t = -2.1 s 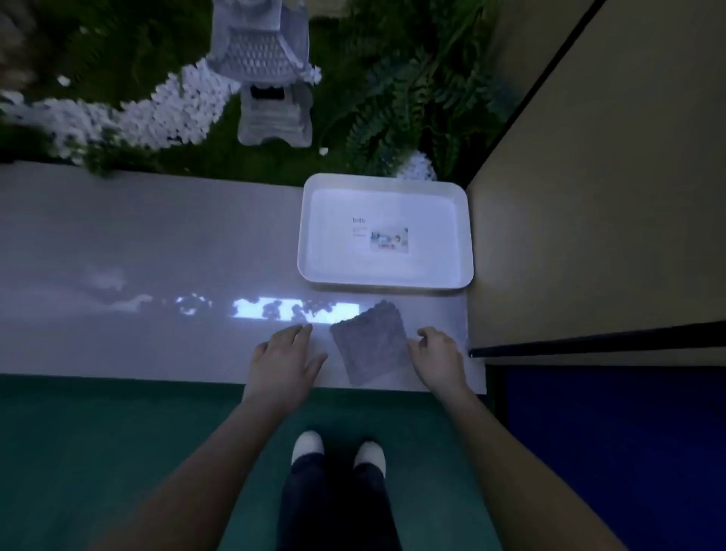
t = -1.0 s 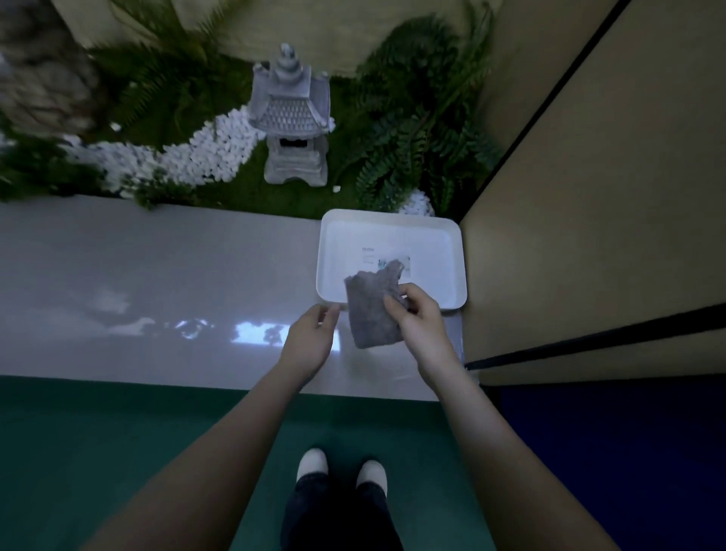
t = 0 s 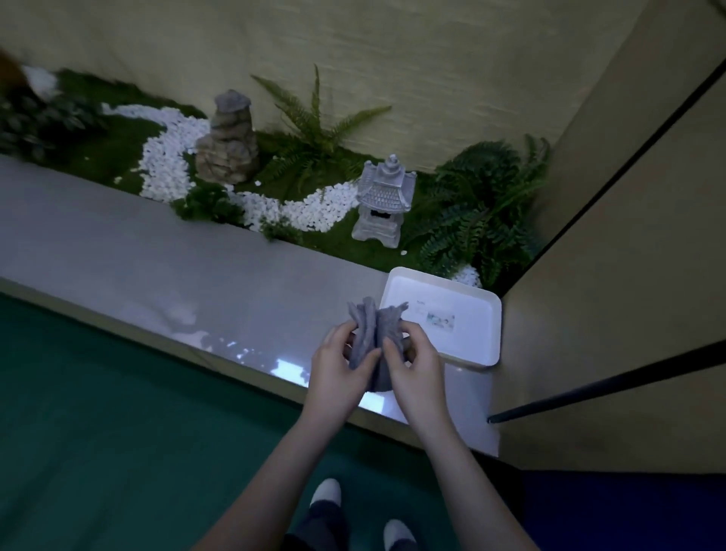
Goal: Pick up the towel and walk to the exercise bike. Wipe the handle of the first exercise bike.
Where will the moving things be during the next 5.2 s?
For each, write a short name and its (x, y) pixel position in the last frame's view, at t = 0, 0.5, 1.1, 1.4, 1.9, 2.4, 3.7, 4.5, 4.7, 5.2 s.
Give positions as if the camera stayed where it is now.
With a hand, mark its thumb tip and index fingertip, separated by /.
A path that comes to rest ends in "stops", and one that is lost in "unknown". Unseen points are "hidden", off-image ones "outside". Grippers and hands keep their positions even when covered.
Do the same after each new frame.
gray towel: (378, 341) (445, 397) (356, 526) outside outside hidden hidden hidden hidden hidden
left hand: (375, 348)/(369, 332) (466, 442)/(443, 385) outside outside unknown
right hand: (385, 338)/(385, 328) (431, 401)/(437, 391) (335, 501)/(347, 505) outside outside unknown

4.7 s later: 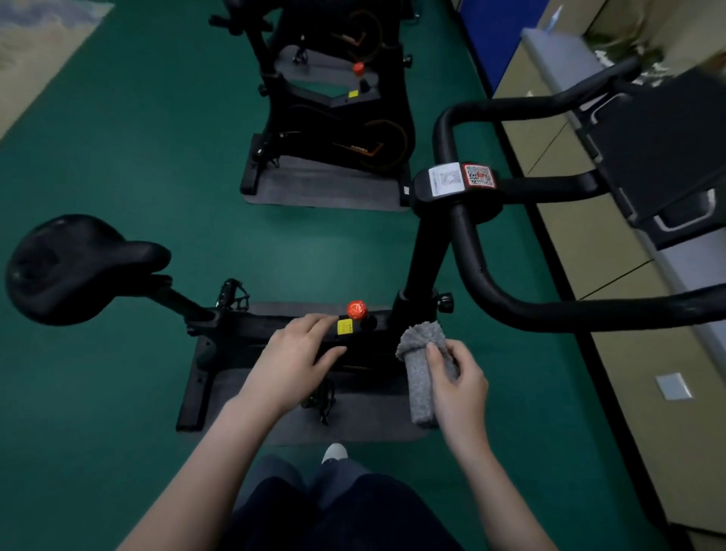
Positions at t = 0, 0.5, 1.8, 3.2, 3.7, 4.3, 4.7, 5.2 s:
gray towel: (422, 370) (425, 324) (462, 204) (469, 233) (479, 262) (472, 235) (462, 228) (422, 254)
left hand: (344, 344)/(336, 311) (374, 275)/(380, 248) (430, 197)/(455, 177) (447, 211)/(473, 193) (452, 216)/(470, 204) (448, 211)/(479, 188) (450, 202)/(477, 188) (451, 195)/(479, 190)
right hand: (430, 345)/(429, 346) (436, 306)/(450, 305) (460, 195)/(473, 198) (483, 227)/(497, 222) (490, 262)/(506, 256) (490, 205)/(483, 204) (468, 223)/(485, 213) (439, 250)/(456, 253)

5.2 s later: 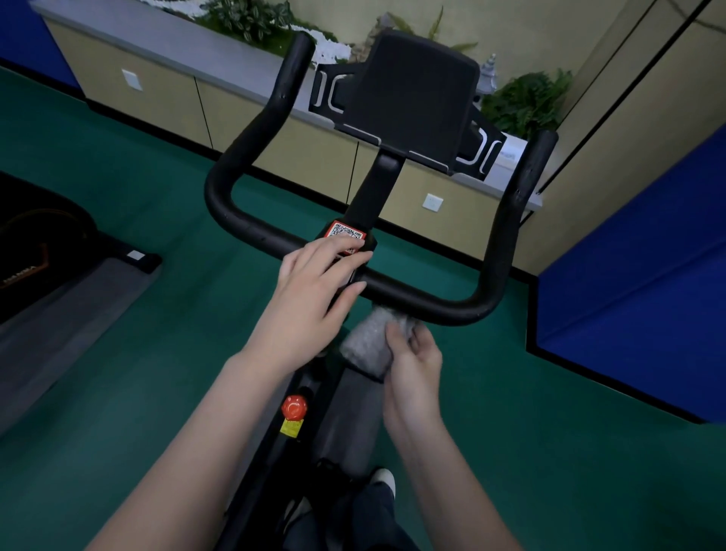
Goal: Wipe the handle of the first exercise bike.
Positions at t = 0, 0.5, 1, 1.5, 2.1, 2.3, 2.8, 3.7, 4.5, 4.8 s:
gray towel: (374, 340) (377, 332) (401, 336) (460, 350) (477, 320) (479, 318) (489, 290) (484, 288) (488, 320) (472, 318)
left hand: (360, 282)/(368, 253) (353, 284)/(364, 254) (397, 302)/(396, 270) (414, 307)/(407, 281) (414, 307)/(407, 280) (413, 307)/(407, 279) (411, 306)/(406, 279) (432, 306)/(419, 282) (456, 314)/(448, 296) (473, 315)/(453, 295)
right hand: (387, 323)/(391, 307) (385, 322)/(390, 304) (404, 328)/(412, 305) (470, 343)/(487, 327) (460, 322)/(466, 306) (464, 315)/(475, 297) (475, 298)/(477, 280) (489, 296)/(490, 279) (501, 314)/(512, 308) (486, 302)/(467, 293)

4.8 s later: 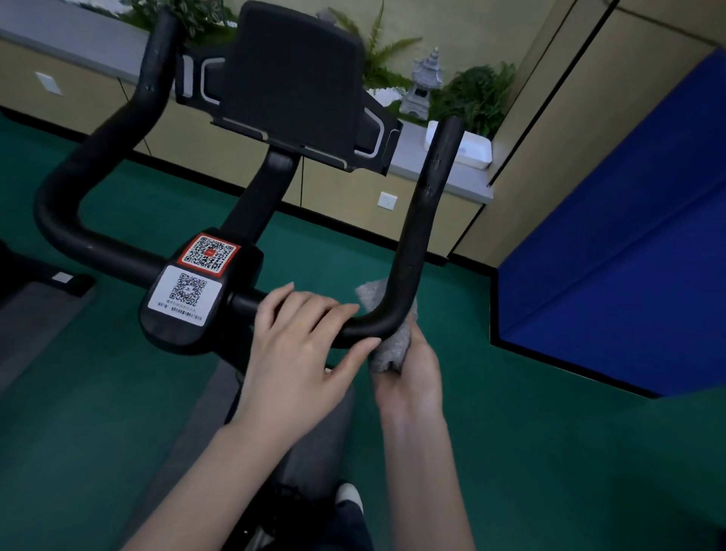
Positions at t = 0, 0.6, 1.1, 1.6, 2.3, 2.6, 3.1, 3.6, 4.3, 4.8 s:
gray towel: (388, 332) (416, 274) (386, 276) (379, 262) (425, 248) (438, 261) (415, 305) (411, 324) (440, 234) (444, 194)
left hand: (370, 334)/(352, 310) (391, 321)/(376, 307) (394, 322)/(377, 310) (396, 324)/(374, 315) (407, 298)/(384, 288) (418, 296)/(389, 284) (417, 298)/(393, 279) (414, 303)/(391, 278) (425, 263)/(404, 241) (422, 263)/(404, 242)
right hand: (400, 312)/(383, 302) (406, 283)/(403, 267) (380, 277)/(364, 276) (376, 263)/(370, 270) (426, 253)/(425, 236) (435, 263)/(443, 244) (420, 295)/(415, 278) (407, 310)/(394, 286) (437, 240)/(443, 210) (440, 207)/(438, 182)

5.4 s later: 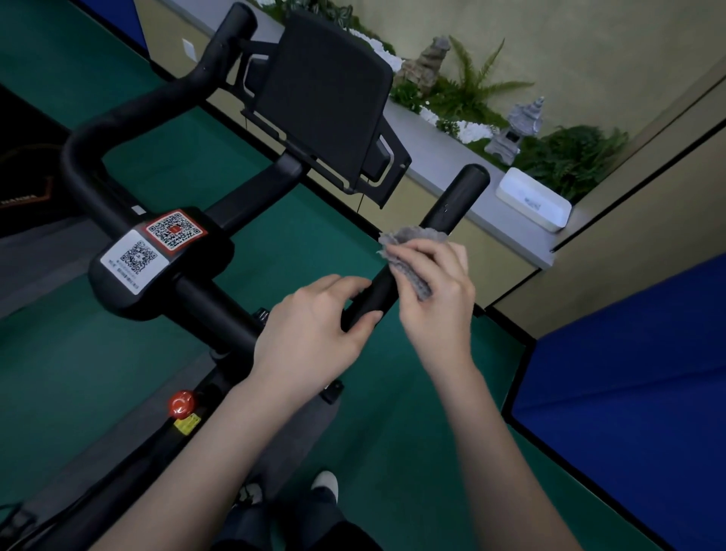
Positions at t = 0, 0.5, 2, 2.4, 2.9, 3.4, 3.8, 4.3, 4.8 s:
gray towel: (412, 252) (417, 235) (436, 270) (430, 257) (443, 243) (486, 167) (439, 183) (422, 208) (439, 177)
left hand: (378, 309)/(373, 282) (380, 310)/(374, 283) (409, 278)/(405, 252) stops
right hand: (399, 263)/(392, 246) (412, 243)/(402, 233) (443, 260)/(451, 244) (445, 235)/(439, 221) (452, 221)/(450, 202) (492, 155)/(481, 141) (437, 178)/(422, 178) (419, 206)/(400, 208) (450, 168)/(425, 169)

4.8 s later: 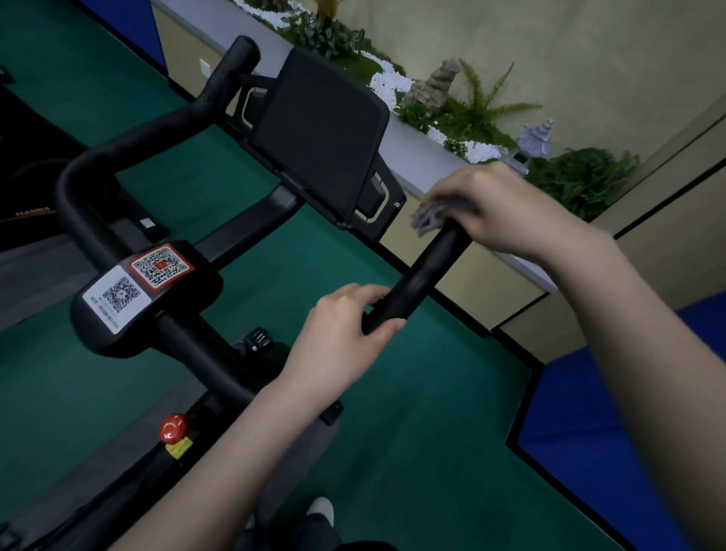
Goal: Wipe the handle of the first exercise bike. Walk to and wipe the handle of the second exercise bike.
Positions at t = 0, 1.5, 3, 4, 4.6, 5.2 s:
gray towel: (436, 214) (599, 512) (648, 359) (570, 200) (481, 132) (388, 78)
left hand: (402, 318)/(396, 289) (518, 433)/(513, 383) (534, 342)/(514, 318) (503, 232)/(478, 221) (427, 166)/(405, 161) (357, 123)/(335, 125)
right hand: (446, 205)/(422, 205) (613, 502)/(621, 480) (660, 353)/(651, 344) (571, 194)/(567, 186) (479, 127)/(477, 119) (386, 74)/(382, 67)

